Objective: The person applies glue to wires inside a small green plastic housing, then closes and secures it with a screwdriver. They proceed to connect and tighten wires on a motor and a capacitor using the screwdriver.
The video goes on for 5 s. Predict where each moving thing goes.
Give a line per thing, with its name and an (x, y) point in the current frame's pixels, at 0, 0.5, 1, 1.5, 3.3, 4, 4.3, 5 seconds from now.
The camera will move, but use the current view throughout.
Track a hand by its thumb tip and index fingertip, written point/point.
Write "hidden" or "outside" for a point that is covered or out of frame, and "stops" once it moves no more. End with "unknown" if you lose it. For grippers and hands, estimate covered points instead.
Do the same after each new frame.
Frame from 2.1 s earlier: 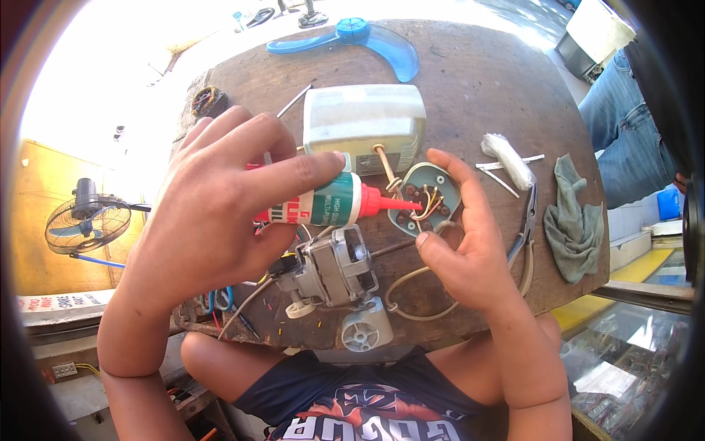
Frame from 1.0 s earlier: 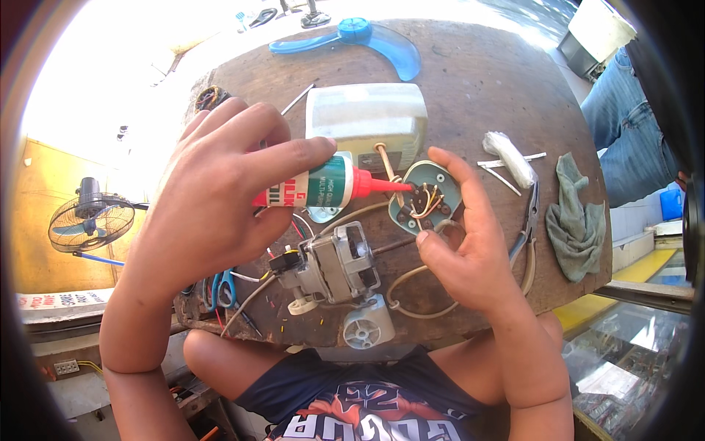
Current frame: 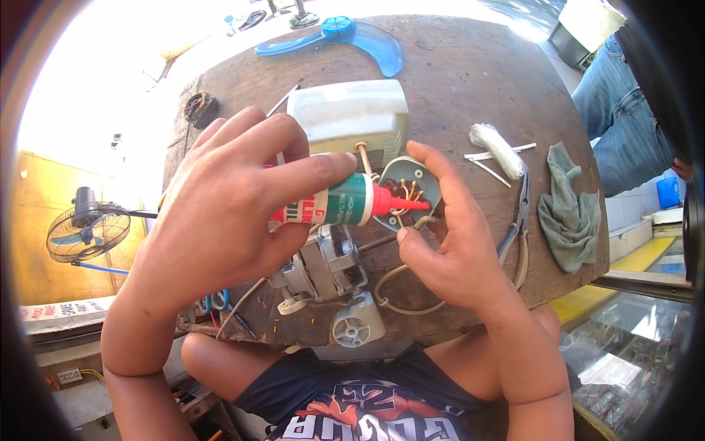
oil bottle with red nozzle: (336, 202) (334, 202) (331, 204) (321, 214) (239, 86) stops
green switch housing with wires: (407, 194) (406, 194) (406, 195) (409, 194) (415, 199) (425, 189) (434, 195) (446, 218)
left hand: (280, 218)/(345, 164) (281, 219)/(346, 163) (278, 221)/(341, 167) (270, 229)/(330, 182) (434, 251)/(400, 147) (452, 234)/(398, 140) (460, 237)/(409, 140) (447, 264)/(452, 164)
right hand: (412, 229)/(415, 146) (407, 232)/(412, 147) (405, 234)/(412, 146) (406, 232)/(413, 147) (471, 180)/(431, 159) (453, 210)/(414, 161) (454, 228)/(423, 166) (453, 196)/(428, 194)

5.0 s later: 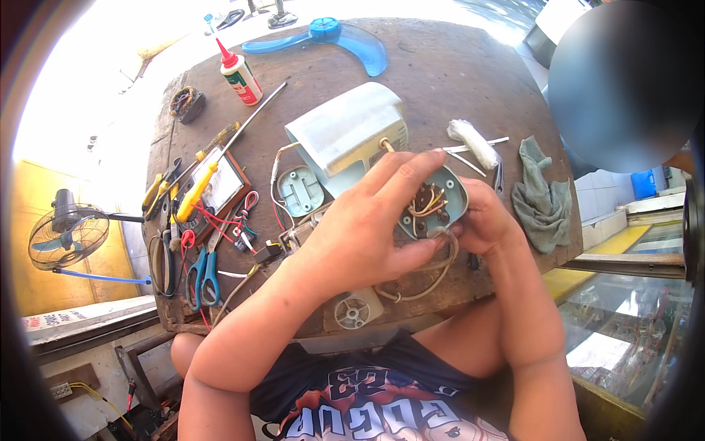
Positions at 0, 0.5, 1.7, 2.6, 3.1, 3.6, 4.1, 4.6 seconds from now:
green switch housing with wires: (431, 203) (412, 177) (425, 188) (431, 188) (419, 182) (417, 180) (436, 207) (420, 182)
left hand: (434, 243)/(437, 152) (437, 219)/(392, 131) (440, 236)/(410, 138) (449, 235)/(412, 140) (442, 227)/(401, 133) (439, 218)/(397, 149) (424, 251)/(447, 158) (439, 231)/(405, 130)
right hand: (435, 184)/(412, 183) (427, 186)/(417, 161) (426, 184)/(412, 160) (445, 196)/(414, 166) (448, 170)/(406, 154) (434, 184)/(432, 169) (444, 179)/(419, 194) (438, 188)/(428, 164)

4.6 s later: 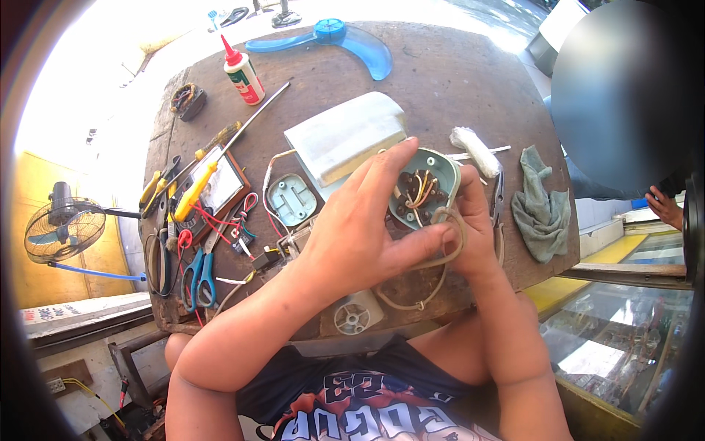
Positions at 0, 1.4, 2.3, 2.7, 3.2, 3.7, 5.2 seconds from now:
green switch housing with wires: (423, 190) (424, 189) (421, 189) (427, 195) (427, 189) (418, 185) (428, 212)
left hand: (441, 239)/(411, 137) (438, 239)/(409, 143) (438, 235)/(406, 139) (438, 245)/(423, 140) (448, 246)/(409, 145) (432, 235)/(412, 141) (417, 257)/(428, 160)
right hand: (441, 197)/(431, 171) (451, 172)/(423, 163) (448, 179)/(424, 160) (432, 202)/(419, 166) (457, 182)/(415, 167) (443, 172)/(407, 166) (437, 209)/(413, 193)

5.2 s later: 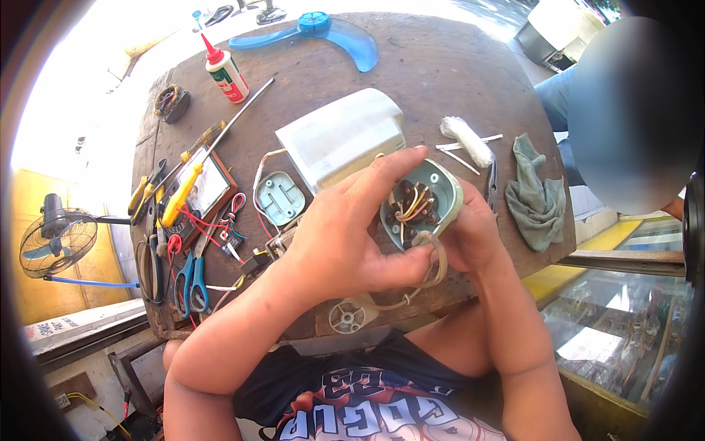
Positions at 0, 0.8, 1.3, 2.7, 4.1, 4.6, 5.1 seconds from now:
green switch housing with wires: (421, 205) (417, 204) (420, 203) (453, 140) (431, 157) (422, 163) (444, 134)
pale green switch lid: (280, 198) (280, 198) (280, 198) (280, 198) (305, 127) (243, 203) (278, 207)
white plastic motor cover: (340, 137) (340, 137) (340, 137) (355, 135) (378, 136) (371, 140) (378, 134)
beige power cord: (378, 304) (378, 304) (378, 304) (394, 265) (380, 273) (368, 271) (386, 251)
left hand: (411, 252)/(418, 151) (416, 251)/(415, 149) (415, 251)/(420, 149) (239, 159)/(245, 133) (246, 124)/(245, 116) (216, 188)/(229, 175) (432, 318)/(457, 273)
right hand: (430, 202)/(405, 186) (427, 208)/(415, 181) (434, 207)/(403, 184) (499, 123)/(454, 102) (475, 129)/(428, 111) (452, 132)/(417, 124) (476, 120)/(431, 118)

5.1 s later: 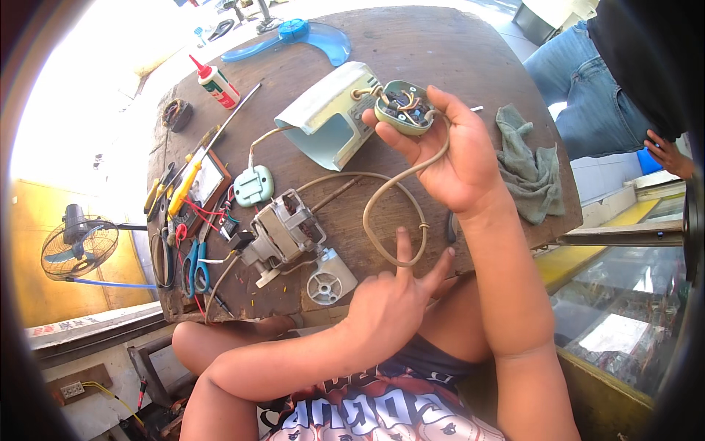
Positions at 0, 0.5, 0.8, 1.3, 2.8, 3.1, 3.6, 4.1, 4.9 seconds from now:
green switch housing with wires: (404, 108) (403, 105) (397, 142) (382, 163) (382, 163) (389, 142) (403, 133) (401, 135) (394, 138)
white plastic motor cover: (331, 115) (330, 114) (337, 114) (336, 100) (336, 100) (336, 100) (343, 108) (341, 112) (351, 98)
beige power cord: (368, 229) (368, 229) (345, 218) (340, 189) (354, 265) (369, 296) (374, 298) (378, 296) (370, 297)
left hand: (421, 297)/(442, 249) (428, 287)/(430, 214) (428, 255)/(422, 214) (407, 214)/(408, 197) (398, 179)/(387, 175) (391, 193)/(378, 188) (414, 198)/(395, 182) (424, 190)/(413, 176) (404, 174)/(402, 165)
right hand: (433, 89)/(387, 94) (435, 84)/(385, 92) (460, 87)/(429, 110) (410, 220)/(403, 205) (398, 279)/(408, 267) (423, 114)/(417, 118) (433, 116)/(407, 119) (433, 121)/(409, 126) (423, 125)/(395, 127)

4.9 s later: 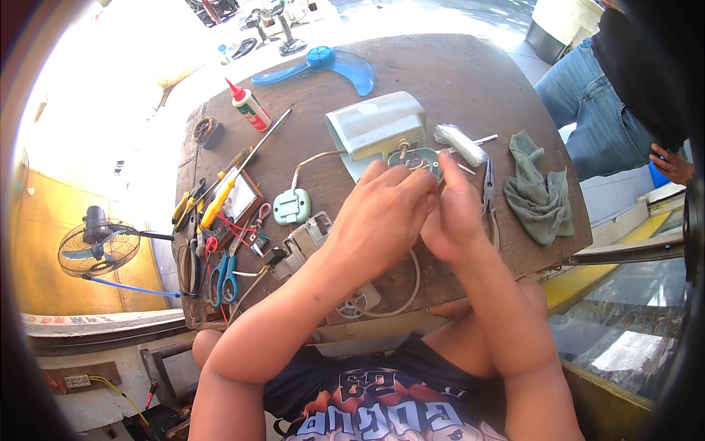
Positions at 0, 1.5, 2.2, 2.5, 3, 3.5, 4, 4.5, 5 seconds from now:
green switch housing with wires: (416, 168) (421, 168) (424, 167) (430, 163) (427, 160) (423, 162) (422, 164) (422, 171) (431, 167)
beige power cord: (391, 312) (350, 268) (348, 255) (350, 262) (350, 274) (349, 257) (350, 256) (353, 259) (357, 256)
left hand: (425, 201)/(424, 192) (412, 202)/(428, 192) (409, 200)/(407, 190) (416, 199)/(418, 187) (416, 189)/(416, 176) (409, 182)/(396, 158) (414, 189)/(400, 176) (380, 158)/(397, 142) (402, 161)/(408, 146)
right hand: (442, 154)/(417, 156) (441, 150)/(417, 140) (435, 152)/(421, 138) (433, 165)/(428, 137) (433, 170)/(423, 135) (428, 171)/(422, 138) (424, 179)/(419, 141) (430, 176)/(426, 139) (438, 174)/(433, 135)

